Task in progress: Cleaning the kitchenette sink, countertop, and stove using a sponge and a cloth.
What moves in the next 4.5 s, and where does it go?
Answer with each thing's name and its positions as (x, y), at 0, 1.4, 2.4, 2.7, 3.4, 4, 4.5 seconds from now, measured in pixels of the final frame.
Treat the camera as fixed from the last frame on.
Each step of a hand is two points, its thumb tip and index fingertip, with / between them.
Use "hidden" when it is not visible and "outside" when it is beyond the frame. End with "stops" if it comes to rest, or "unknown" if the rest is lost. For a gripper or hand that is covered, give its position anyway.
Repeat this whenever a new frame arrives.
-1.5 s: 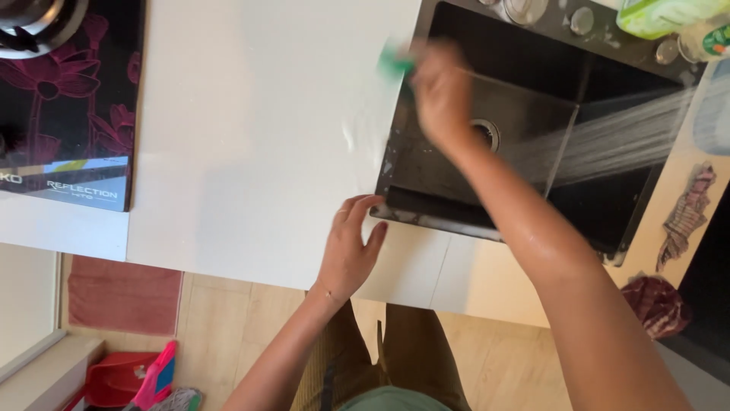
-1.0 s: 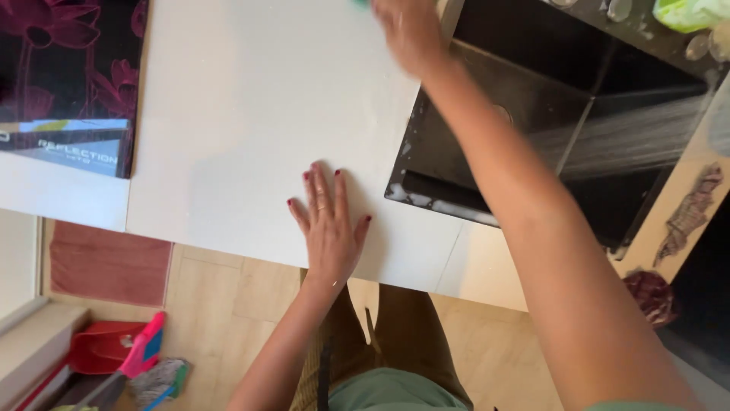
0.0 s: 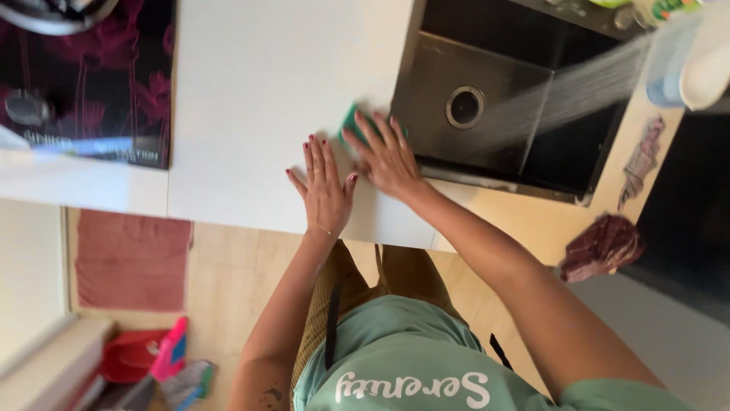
green sponge: (356, 126) (620, 174) (675, 32) (667, 11) (584, 12) outside outside
round metal sink strainer: outside outside outside outside (523, 2) (497, 42) (485, 49)
left hand: (354, 170)/(323, 139) (520, 187)/(512, 156) (542, 114)/(540, 101) (556, 80)/(567, 55) (536, 38)/outside (512, 27)/(520, 13) (493, 35)/(496, 24)
right hand: (353, 161)/(346, 123) (604, 188)/(638, 167) (643, 60)/(656, 51) (628, 35)/(652, 12) (577, 36)/(586, 3) outside (539, 15)/outside

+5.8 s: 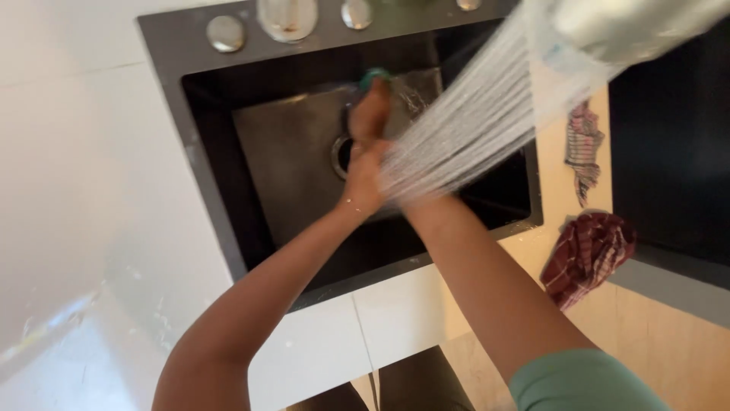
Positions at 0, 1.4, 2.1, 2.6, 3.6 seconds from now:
green sponge: (374, 80) hidden (410, 208) (460, 197) (589, 4)
left hand: (395, 164)/(393, 142) (387, 173)/(392, 162) (380, 168)/(386, 159) (395, 189)/(394, 175) (335, 128)/(364, 109)
right hand: (366, 93)/(373, 86) (464, 194)/(467, 194) (427, 227)/(420, 205) (496, 196)/(463, 182) (432, 71)/(389, 83)

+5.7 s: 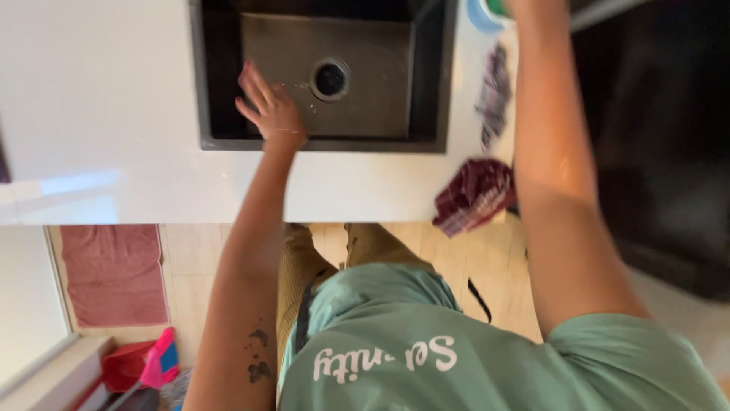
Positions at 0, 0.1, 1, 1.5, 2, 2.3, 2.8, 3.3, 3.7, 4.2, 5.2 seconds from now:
maroon checked cloth: (474, 195) (474, 195) (357, 196) (201, 213) (137, 203) (160, 208) outside (20, 170) outside stops
small grey-pink plaid rag: (493, 95) (493, 95) (493, 95) (493, 95) (493, 95) (493, 95) (472, 100) (189, 160) (97, 67) outside outside
left hand: (301, 115)/(275, 84) (309, 121)/(283, 81) (293, 212)/(275, 189) (144, 241)/(125, 228) (143, 214)/(121, 179) (141, 188)/(165, 173) outside (71, 194)/(10, 170) (58, 196)/outside (49, 184)/outside (61, 182)/(1, 162)

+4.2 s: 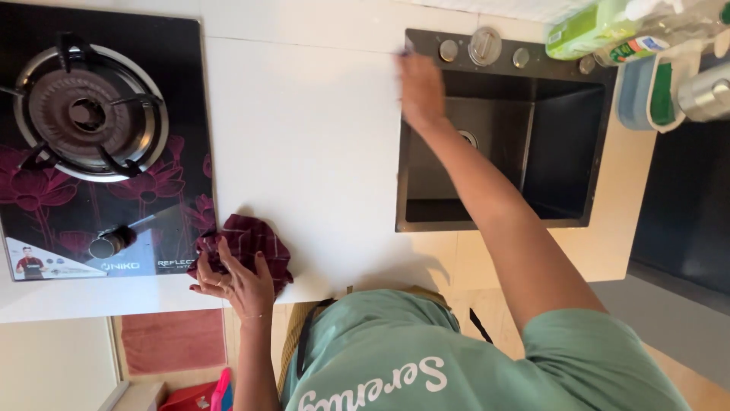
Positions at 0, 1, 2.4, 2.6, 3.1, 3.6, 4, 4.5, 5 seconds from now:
small grey-pink plaid rag: (406, 53) outside (525, 181) (580, 151) (589, 125) (508, 178) (422, 219) (368, 236) (330, 107)
left hand: (259, 254)/(221, 238) (262, 250)/(221, 234) (506, 145)/(509, 151) (539, 158)/(520, 148) (518, 190)/(512, 184) (481, 208)/(470, 190) (419, 231)/(413, 208) (314, 207)/(301, 186) (247, 246)/(233, 217)
right hand: (399, 72)/(400, 53) (356, 35)/outside (517, 192)/(528, 169) (553, 152)/(559, 140) (578, 115)/(567, 131) (508, 188)/(504, 159) (433, 223)/(422, 213) (393, 241)/(402, 215) (301, 150)/(314, 98)

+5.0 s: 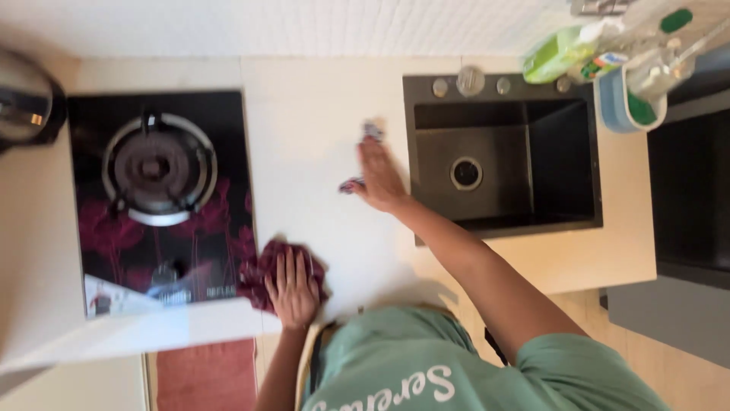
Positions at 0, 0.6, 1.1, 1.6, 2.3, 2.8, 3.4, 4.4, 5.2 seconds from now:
green sponge: (640, 108) (640, 108) (640, 108) (640, 108) (640, 108) (640, 108) (640, 108) (640, 108) (513, 200)
small grey-pink plaid rag: (367, 154) (357, 70) (396, 124) (379, 225) (465, 222) (480, 230) (592, 174) (600, 183) (583, 64)
blue and white sponge holder with pump: (631, 98) (631, 98) (631, 98) (631, 98) (631, 98) (631, 98) (631, 98) (599, 100) (508, 192)
left hand: (311, 277)/(299, 253) (304, 277)/(292, 254) (308, 260)/(291, 240) (301, 267)/(302, 252) (289, 280)/(284, 265) (299, 281)/(283, 265) (472, 252)/(469, 229) (589, 113)/(578, 112) (488, 212)/(476, 223)
right hand: (348, 191)/(354, 150) (341, 92)/(353, 55) (377, 153)/(392, 124) (375, 235)/(371, 236) (462, 225)/(480, 203) (462, 241)/(470, 217) (587, 180)/(594, 167) (600, 190)/(606, 179) (583, 74)/(586, 58)

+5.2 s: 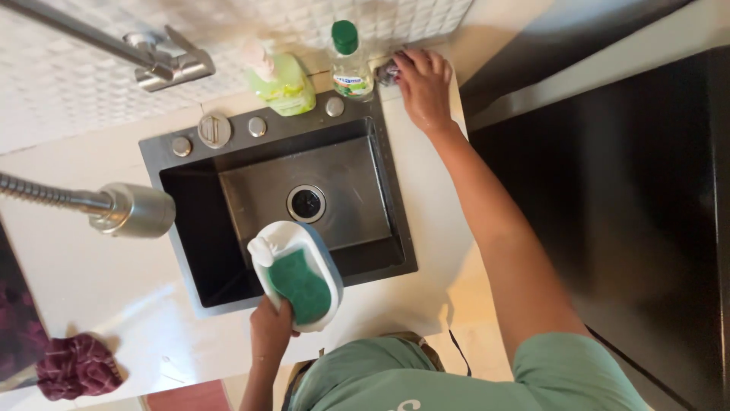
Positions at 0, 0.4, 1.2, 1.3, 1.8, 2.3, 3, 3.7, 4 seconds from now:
green sponge: (300, 285) (298, 287) (301, 297) (300, 295) (300, 300) (301, 314) (302, 302) (436, 124) (427, 97)
small grey-pink plaid rag: (391, 72) (384, 125) (382, 112) (390, 144) (433, 153) (447, 181) (445, 208) (495, 288) (464, 281)
blue and white sponge holder with pump: (297, 275) (295, 275) (299, 285) (298, 283) (299, 286) (300, 300) (303, 284) (432, 128) (423, 102)
left hand: (287, 297)/(285, 305) (286, 298)/(288, 307) (288, 306)/(290, 310) (286, 305)/(289, 310) (286, 309)/(288, 310) (284, 321)/(285, 322) (281, 305)/(283, 305) (415, 132)/(415, 127) (403, 103)/(395, 102)
right hand: (401, 81)/(393, 62) (393, 141)/(386, 124) (401, 141)/(378, 126) (407, 176)/(384, 165) (403, 164)/(390, 143) (431, 196)/(435, 177) (425, 228)/(427, 217) (506, 270)/(504, 267) (471, 256)/(464, 262)

